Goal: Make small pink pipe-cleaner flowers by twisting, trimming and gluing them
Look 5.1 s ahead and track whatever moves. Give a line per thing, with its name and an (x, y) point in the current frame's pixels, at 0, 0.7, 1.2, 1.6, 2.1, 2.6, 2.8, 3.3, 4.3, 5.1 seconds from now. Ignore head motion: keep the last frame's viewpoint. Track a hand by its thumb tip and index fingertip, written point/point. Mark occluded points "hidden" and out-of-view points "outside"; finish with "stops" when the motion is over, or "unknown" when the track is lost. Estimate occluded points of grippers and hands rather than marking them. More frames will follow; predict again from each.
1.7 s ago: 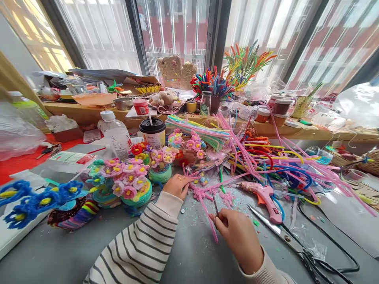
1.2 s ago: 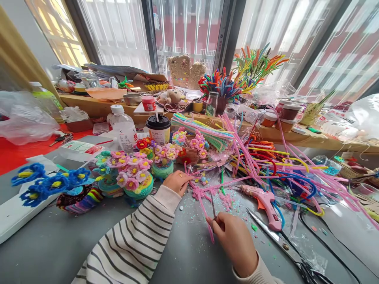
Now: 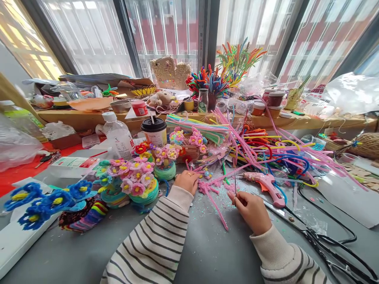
small silver scissors: (236, 190) (233, 192) (232, 190) (234, 193) (230, 191) (227, 194) stops
left hand: (196, 181)/(201, 175) (201, 178)/(201, 177) (199, 176)/(199, 176) (197, 176)/(198, 175) (198, 173)/(198, 174) stops
right hand: (230, 194)/(238, 208) (228, 196)/(236, 210) (229, 197)/(237, 209) (231, 198)/(234, 202) (233, 199)/(234, 201) (238, 191)/(238, 193) (266, 184)/(265, 185) (278, 193)/(278, 198) (278, 192)/(280, 198) (276, 188)/(277, 191)

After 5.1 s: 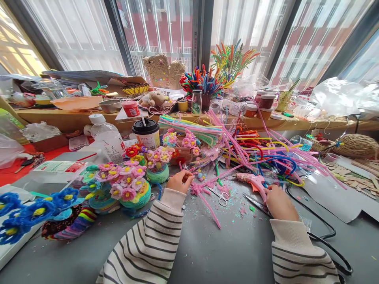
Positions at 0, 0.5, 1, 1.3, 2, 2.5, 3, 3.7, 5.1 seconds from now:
pink pipe-cleaner flower with long stem: (206, 203) (206, 203) (206, 203) (206, 203) (206, 194) (215, 194) stops
left hand: (192, 176)/(191, 178) (193, 177)/(192, 179) (193, 177)/(193, 178) (192, 177)/(194, 176) (189, 173)/(189, 173) (190, 176)/(194, 173) (193, 174)/(199, 174) (194, 173)/(190, 168) (201, 182)/(197, 179)
right hand: (266, 189)/(267, 190) (264, 187)/(265, 191) (264, 187)/(265, 190) (267, 186)/(268, 187) (208, 198)/(210, 203) (216, 192)/(214, 202) (215, 192)/(213, 201) stops

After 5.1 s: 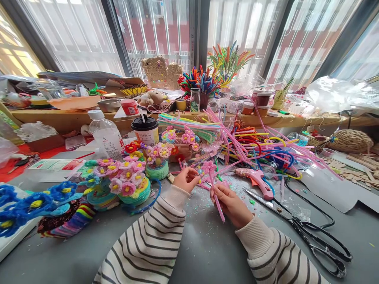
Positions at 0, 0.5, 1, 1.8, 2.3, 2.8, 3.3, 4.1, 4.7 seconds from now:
pink pipe-cleaner flower with long stem: (214, 188) (210, 191) (216, 213) (209, 213) (211, 213) (210, 209) (209, 210) (211, 213) (212, 218)
left hand: (201, 177)/(197, 174) (208, 181)/(209, 174) (218, 199)/(219, 198) (216, 187)/(216, 198) (216, 191)/(211, 203) (214, 189)/(211, 198) (215, 192)/(213, 197) (215, 192)/(211, 202) (218, 188)/(217, 199)
right hand: (214, 188)/(213, 197) (213, 189)/(210, 199) (220, 188)/(219, 196) (219, 191)/(219, 198) (217, 193)/(218, 199) (218, 191)/(217, 186) (218, 190)/(214, 185) (219, 191)/(216, 190) (222, 189)/(215, 184)

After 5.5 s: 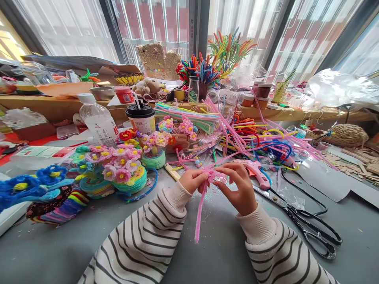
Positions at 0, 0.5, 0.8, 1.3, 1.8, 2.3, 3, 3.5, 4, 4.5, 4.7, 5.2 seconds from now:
pink pipe-cleaner flower with long stem: (203, 199) (204, 201) (205, 201) (205, 204) (193, 203) (201, 166) (197, 168) (197, 168) (204, 162) (203, 163) (199, 159) (198, 161)
left hand: (210, 174)/(208, 185) (211, 177)/(209, 187) (211, 178)/(205, 189) (212, 183)/(206, 192) (214, 178)/(208, 192) (211, 169)/(214, 185) (214, 177)/(213, 170) (216, 180)/(214, 175) (213, 177)/(210, 177) (212, 178)/(209, 179) (211, 174)/(208, 174) (212, 175)/(208, 176)
right hand: (215, 182)/(215, 170) (213, 185)/(213, 181) (214, 184)/(214, 183) (216, 185)/(216, 185) (222, 180)/(216, 175) (222, 177)/(222, 178) (220, 178)/(218, 172) (220, 177)/(217, 173) (217, 179)/(216, 180) (215, 179)/(215, 183) (219, 176)/(216, 174) (215, 178)/(215, 181)

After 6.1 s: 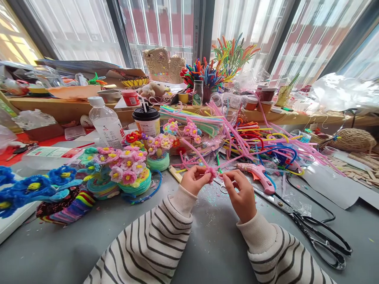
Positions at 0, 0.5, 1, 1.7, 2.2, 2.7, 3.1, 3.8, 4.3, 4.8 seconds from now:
pink pipe-cleaner flower with long stem: (201, 159) (201, 161) (217, 162) (219, 165) (219, 164) (217, 163) (216, 160) (218, 158) (210, 166) (210, 169)
left hand: (213, 174)/(208, 172) (213, 175)/(204, 174) (219, 181)/(214, 179) (217, 182)/(215, 179) (217, 183)/(215, 181) (217, 180)/(212, 177) (218, 180)/(214, 175) (217, 177)/(218, 172) (214, 176)/(216, 175) (216, 179)/(218, 178)

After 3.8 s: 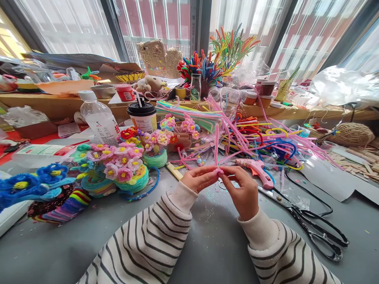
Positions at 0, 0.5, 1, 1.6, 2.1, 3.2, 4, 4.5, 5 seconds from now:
pink pipe-cleaner flower with long stem: (216, 154) (209, 162) (209, 165) (197, 168) (196, 170) (202, 170) (206, 158) (233, 173) (235, 174)
right hand: (223, 176)/(220, 169) (222, 178)/(217, 173) (222, 181)/(217, 176) (221, 179)/(217, 171) (222, 180)/(217, 176) (220, 180)/(216, 176) (219, 177)/(218, 170) (218, 177)/(216, 177) (220, 177)/(217, 175)

